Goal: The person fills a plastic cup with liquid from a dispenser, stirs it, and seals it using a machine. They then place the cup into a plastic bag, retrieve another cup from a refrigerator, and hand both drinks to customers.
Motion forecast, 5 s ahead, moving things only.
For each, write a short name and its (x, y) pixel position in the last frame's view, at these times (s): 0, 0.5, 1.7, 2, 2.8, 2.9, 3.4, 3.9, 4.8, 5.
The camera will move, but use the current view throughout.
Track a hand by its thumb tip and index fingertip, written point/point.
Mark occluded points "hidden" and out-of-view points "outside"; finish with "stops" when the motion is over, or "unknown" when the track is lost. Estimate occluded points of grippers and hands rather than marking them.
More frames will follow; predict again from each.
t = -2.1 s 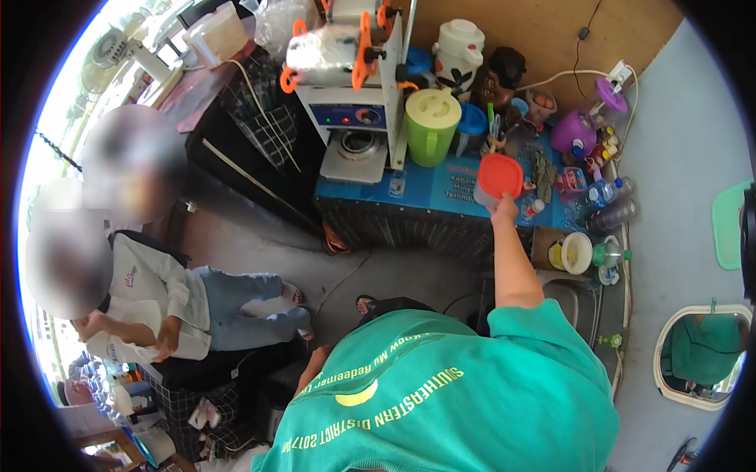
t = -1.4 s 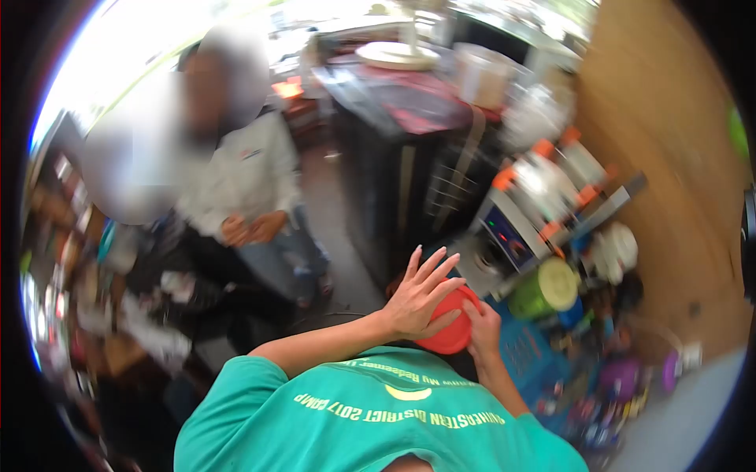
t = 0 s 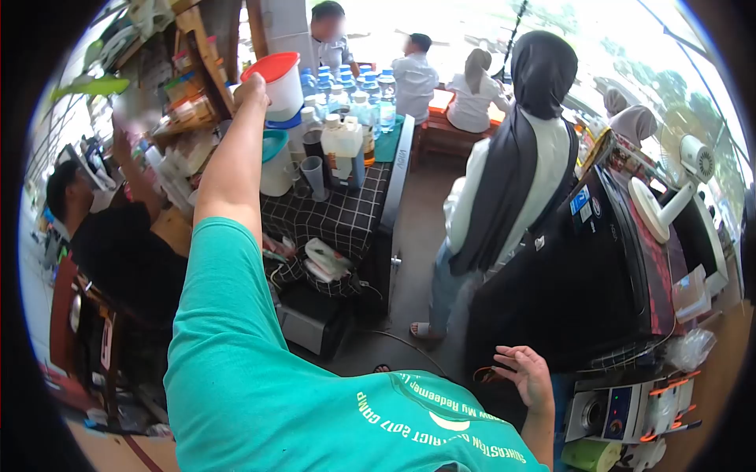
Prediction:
white plastic tub with red lid: (276, 85) (292, 87) hidden hidden hidden hidden hidden hidden hidden hidden
black refrigerator door: (555, 289) (555, 289) (567, 248) (579, 250) (542, 323) (539, 326) (593, 276) stops
sealed plastic cup of iced tea: hidden hidden hidden hidden hidden hidden hidden (581, 267) (628, 252) (611, 252)
left hand: (257, 71)/(251, 85) (269, 69)/(259, 82) (542, 187)/(542, 190) (549, 202)/(550, 205) (570, 288)/(577, 293) (573, 289)/(577, 293) (561, 263)/(568, 271) (584, 262)/(590, 260) (598, 260)/(599, 260) (598, 262)/(601, 257)
right hand: (518, 350)/(510, 348) (588, 257)/(584, 255) (597, 164)/(603, 166) (590, 171)/(590, 173) (521, 286)/(528, 283) (520, 300)/(525, 297) (560, 264)/(573, 269) (575, 247)/(590, 265) (623, 243)/(640, 275) (608, 233)/(621, 258)

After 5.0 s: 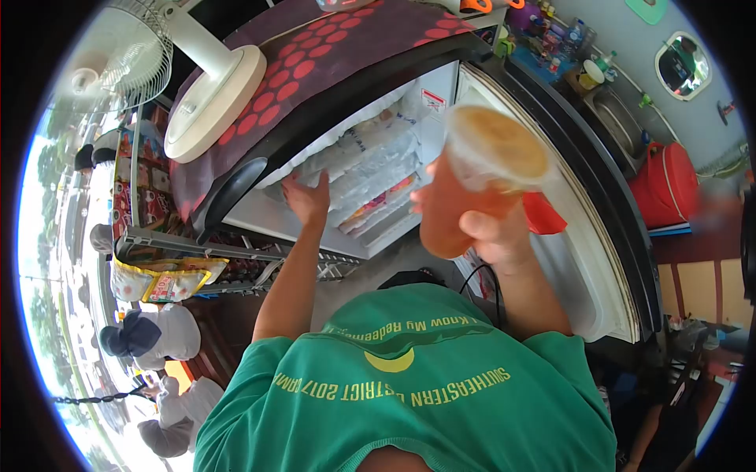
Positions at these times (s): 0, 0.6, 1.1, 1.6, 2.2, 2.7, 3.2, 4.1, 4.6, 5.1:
sealed plastic cup of iced tea: (478, 177) (450, 146) (370, 6) (305, 17) (292, 41) (292, 41) hidden hidden hidden hidden
drink cup in a clear plastic bag: hidden hidden (324, 170) (327, 177) (341, 231) (316, 284) (258, 374) outside outside hidden
left hand: (314, 169)/(302, 168) (310, 166)/(307, 168) (301, 175)/(303, 177) (297, 181)/(295, 181) (308, 217)/(305, 215) (233, 335)/(229, 327) (201, 448)/(199, 443) outside outside outside
right hand: (469, 213)/(450, 138) (432, 156)/(427, 116) outside (273, 34)/(294, 2) (279, 45)/outside (227, 342)/(215, 308) (223, 392)/(234, 398) outside outside outside

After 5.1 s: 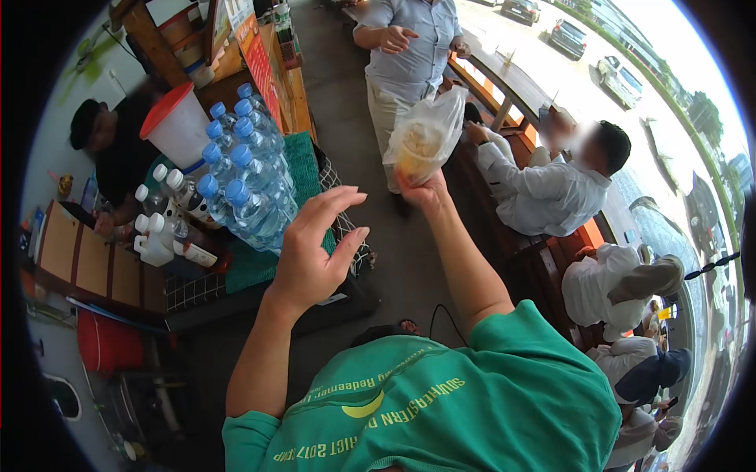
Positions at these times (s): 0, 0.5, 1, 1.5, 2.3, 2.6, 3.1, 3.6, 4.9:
drink cup in a clear plastic bag: (422, 142) (393, 120) (366, 95) (404, 58) stops
left hand: (361, 225)/(360, 195) (262, 322)/(256, 309) (190, 406)/(182, 396) (181, 419)/(174, 409) (314, 342)/(270, 278) (273, 347)/(228, 282) (238, 377)/(177, 319) (304, 352)/(287, 326) unknown
right hand: (421, 146)/(409, 143) (424, 124)/(414, 121) (417, 106)/(404, 102) (425, 118)/(407, 120) (291, 320)/(265, 258) (276, 343)/(248, 283) (256, 345)/(233, 317) (251, 365)/(232, 357) (259, 320)/(256, 320)

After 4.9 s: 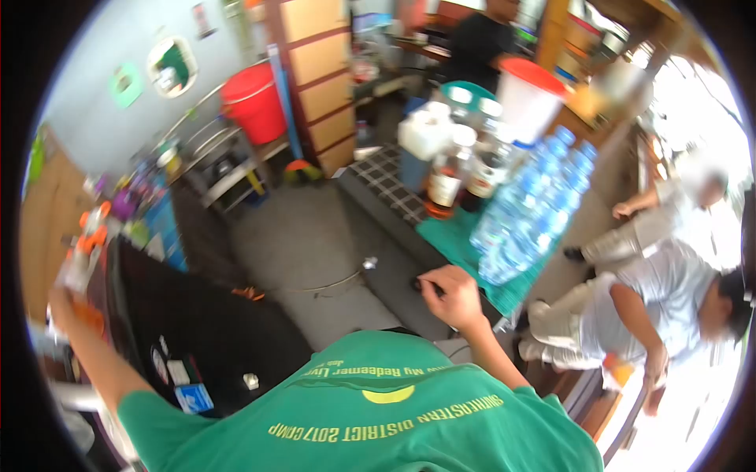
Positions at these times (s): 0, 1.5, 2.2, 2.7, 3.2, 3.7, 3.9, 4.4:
sealed plastic cup of iced tea: hidden (462, 295) (450, 302) (443, 257) (433, 211) (451, 268) (460, 308) (468, 360)
left hand: (70, 281)/(57, 276) (453, 324)/(496, 305) (428, 331)/(492, 308) (439, 264)/(496, 253) (410, 228)/(482, 154) (425, 280)/(477, 250) (436, 315)/(494, 281) (448, 367)/(514, 336)
right hand: (427, 281)/(425, 278) (413, 305)/(446, 292) (405, 321)/(437, 290) (409, 282)/(425, 246) (401, 236)/(447, 228) (446, 304)/(501, 302) (492, 368)/(508, 337) (485, 416)/(506, 385)

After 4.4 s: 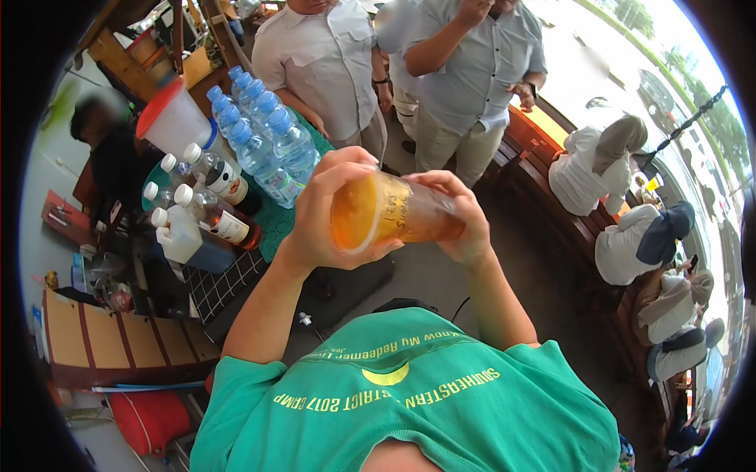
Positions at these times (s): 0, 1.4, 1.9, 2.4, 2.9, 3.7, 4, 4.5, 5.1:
sealed plastic cup of iced tea: (392, 212) (426, 228) (402, 215) (426, 284) (492, 414) outside outside outside outside
left hand: (397, 233)/(368, 159) (414, 218)/(415, 179) (401, 211)/(414, 173) (411, 290)/(453, 230) (488, 429)/(547, 384) outside outside outside outside
right hand: (456, 197)/(427, 177) (415, 200)/(384, 199) (435, 205)/(415, 198) (470, 305)/(465, 275) (510, 415)/(518, 390) outside outside outside unknown

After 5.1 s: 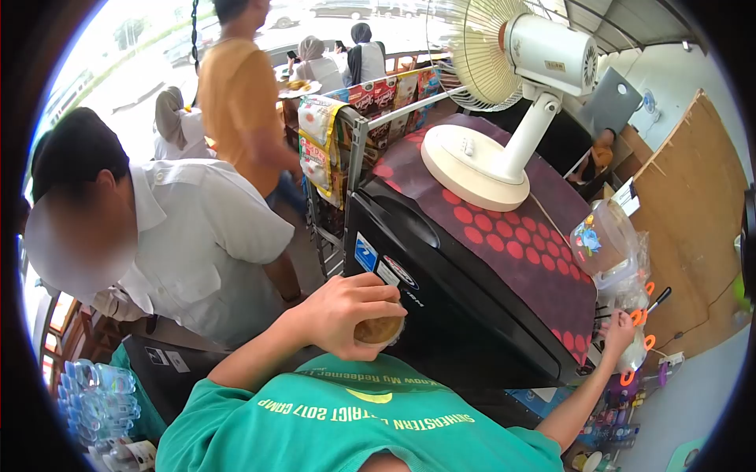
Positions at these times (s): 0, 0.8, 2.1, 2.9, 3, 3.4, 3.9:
sealed plastic cup of iced tea: (378, 327) (383, 323) (258, 318) (270, 308) (275, 310) (279, 316) (283, 324)
black drinking straw: (602, 316) (614, 294) (283, 252) (263, 256) (271, 266) (283, 273) (273, 273)
left hand: (374, 339)/(403, 310) (381, 339)/(405, 304) (266, 333)/(274, 270) (265, 320)/(270, 261) (269, 322)/(276, 267) (281, 333)/(286, 274) (275, 357)/(283, 279)
right hand: (616, 308)/(615, 309) (650, 376)/(654, 358) (298, 310)/(290, 298) (292, 280)/(273, 277) (291, 279)/(269, 277) (283, 285)/(266, 284) (285, 313)/(275, 295)

